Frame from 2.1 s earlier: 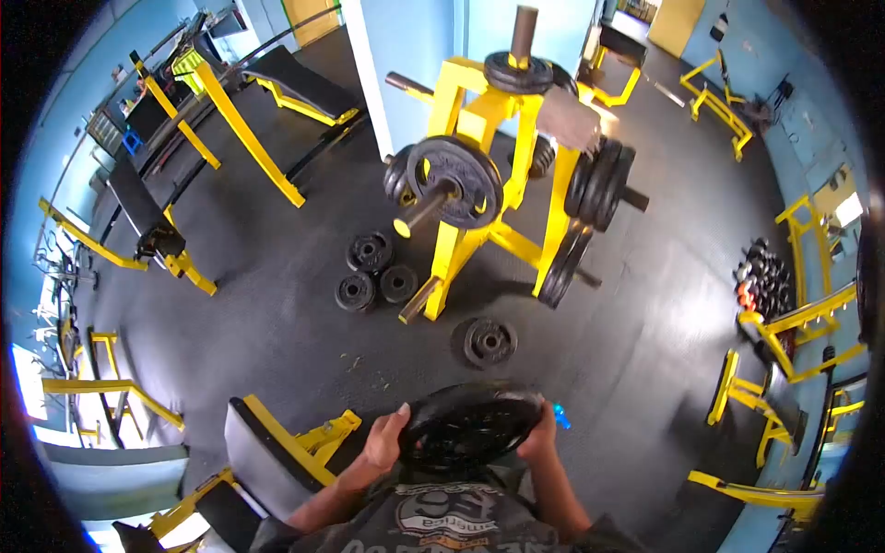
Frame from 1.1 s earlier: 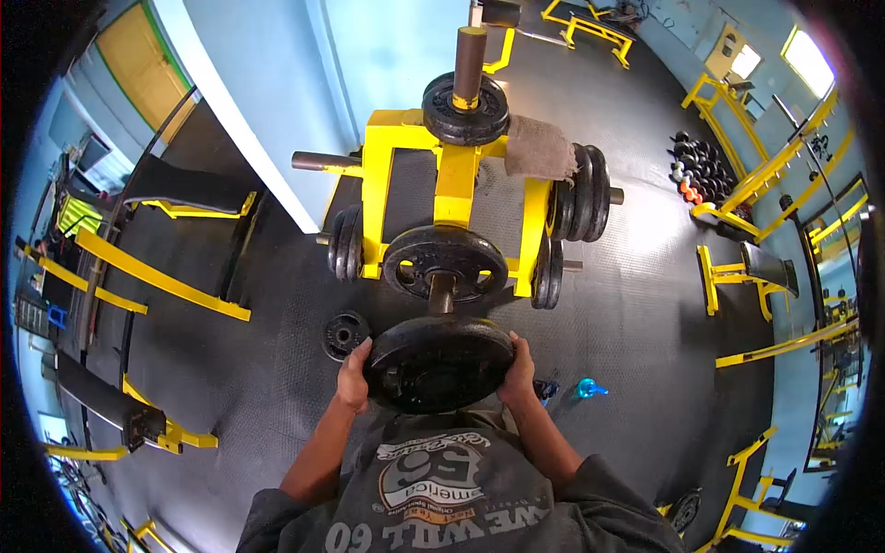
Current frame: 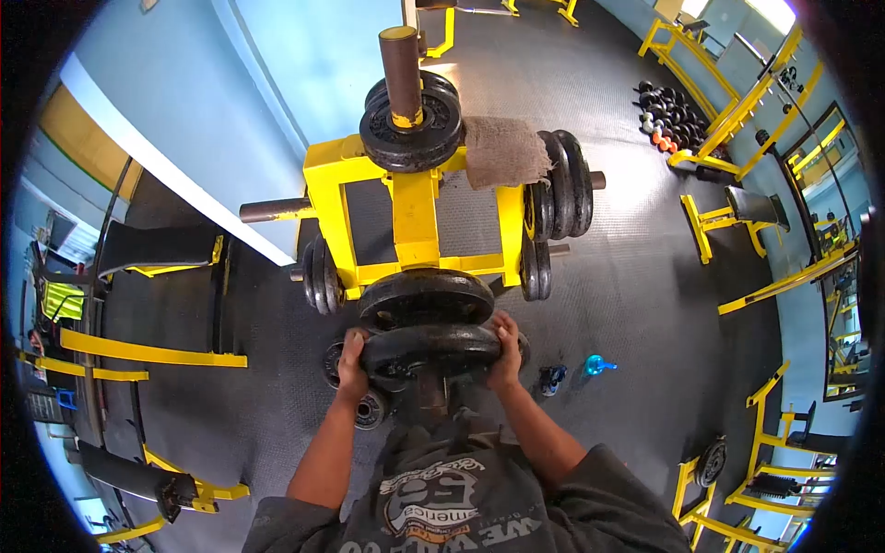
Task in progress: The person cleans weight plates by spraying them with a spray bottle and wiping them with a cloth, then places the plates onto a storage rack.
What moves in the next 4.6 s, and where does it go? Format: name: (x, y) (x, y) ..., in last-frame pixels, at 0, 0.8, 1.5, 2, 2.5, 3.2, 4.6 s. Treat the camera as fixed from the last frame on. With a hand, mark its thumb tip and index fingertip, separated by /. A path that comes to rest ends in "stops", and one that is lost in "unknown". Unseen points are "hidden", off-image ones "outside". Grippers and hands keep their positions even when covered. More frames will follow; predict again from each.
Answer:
large black weight plate: (430, 351) (427, 328) (428, 331) (428, 331) hidden hidden hidden
blue spray bottle: (596, 365) (596, 365) (596, 365) (596, 365) (596, 365) (577, 374) (538, 370)
left hand: (353, 339)/(368, 336) (345, 309)/(362, 295) (524, 423)/(508, 399) (548, 449)/(536, 444) (577, 416)/(566, 411) (564, 401)/(550, 399) (510, 357)/(500, 352)
right hand: (500, 333)/(490, 319) (495, 304)/(490, 286) (536, 370)/(536, 369) (583, 423)/(585, 412) (602, 386)/(615, 377) (584, 377)/(590, 379) (525, 368)/(521, 361)

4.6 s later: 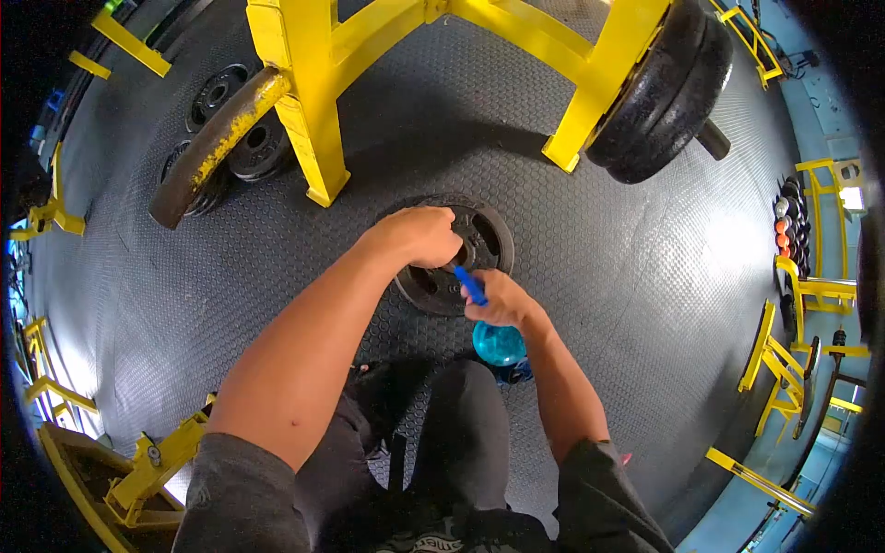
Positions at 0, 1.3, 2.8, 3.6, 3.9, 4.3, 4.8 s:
blue spray bottle: (495, 332) (626, 215) stops
blue cloth: (514, 371) (452, 292) (470, 220) (427, 283) (467, 288) stops
left hand: (457, 244)/(446, 223) (498, 250)/(473, 230) (425, 211)/(411, 214) (424, 206)/(405, 213) (448, 224)/(424, 224) (526, 243)/(514, 227) (572, 238)/(562, 225)
right hand: (471, 308)/(474, 288) (448, 304)/(456, 287) (456, 230)/(466, 206) (419, 303)/(418, 274) (451, 305)/(462, 284) (590, 251)/(603, 256) (631, 197)/(640, 215)

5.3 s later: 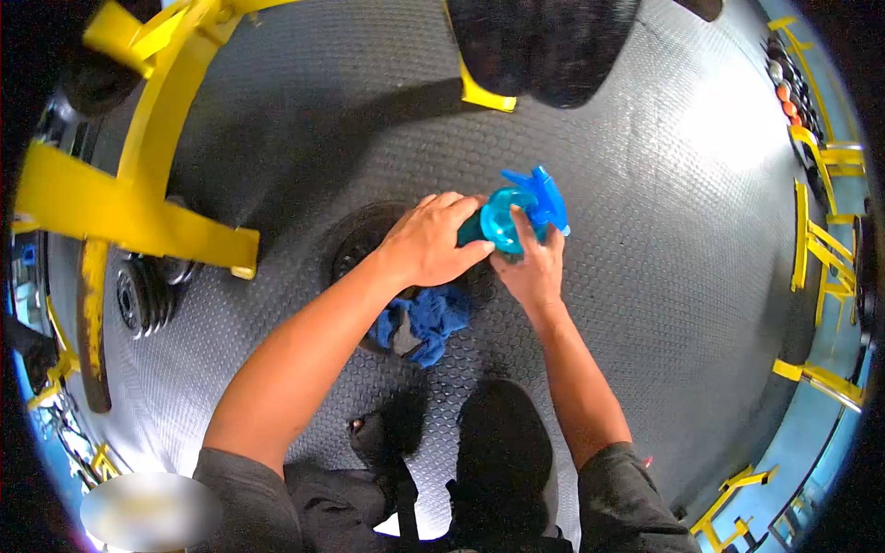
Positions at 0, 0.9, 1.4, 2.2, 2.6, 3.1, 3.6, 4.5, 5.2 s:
medium black weight plate with grip slots: (391, 270) (395, 274) (391, 298) (333, 341) (342, 340) (348, 339) stops
blue cloth: (420, 322) (532, 325) (542, 405) (355, 263) (391, 251) (394, 323) (378, 365) (390, 230) (375, 343)
left hand: (482, 246)/(481, 199) (361, 382)/(372, 335) (381, 393)/(375, 369) (278, 307)/(304, 290) (295, 305)/(308, 281) (315, 303)/(309, 276) (313, 300)/(306, 275) (278, 322)/(306, 284) (342, 346)/(305, 295)
right hand: (497, 253)/(518, 205) (519, 358)/(529, 340) (526, 436)/(536, 416) (343, 324)/(357, 282) (366, 311)/(374, 280) (380, 348)/(388, 327) (357, 402)/(367, 385) (388, 247)/(395, 238) (379, 375)/(359, 346)

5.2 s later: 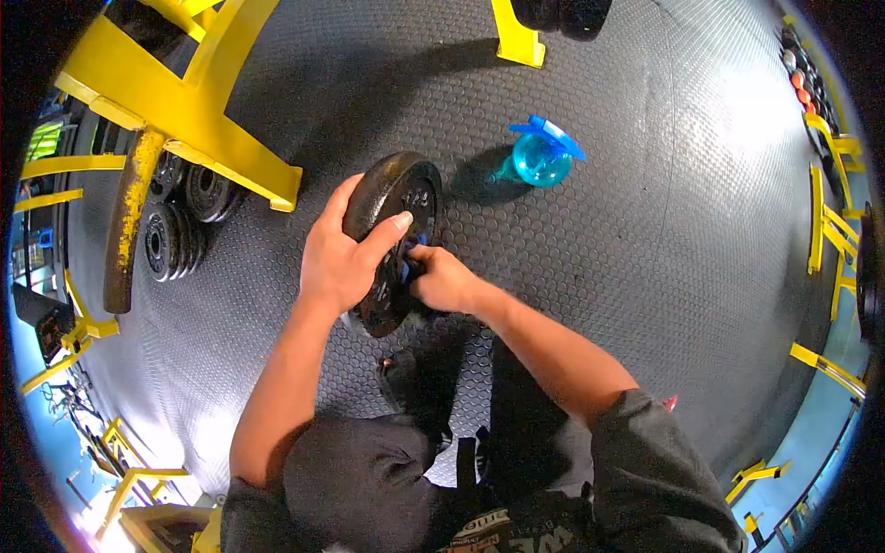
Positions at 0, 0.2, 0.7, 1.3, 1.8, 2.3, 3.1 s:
medium black weight plate with grip slots: (394, 242) (391, 241) (396, 238) (387, 254) (399, 268) (391, 255) (444, 522)
blue cloth: (416, 259) (413, 271) (428, 301) (435, 228) (462, 256) (482, 246) (482, 246)
left hand: (398, 219)/(362, 183) (398, 223)/(363, 184) (403, 244)/(365, 186) (394, 244)/(359, 194) (408, 278)/(358, 242) (382, 281)/(338, 257) outside
right hand: (420, 286)/(401, 259) (426, 291)/(396, 265) (431, 301)/(398, 263) (407, 258)/(420, 230) (461, 283)/(487, 247) (390, 443)/(423, 399) (533, 446)/(489, 452)

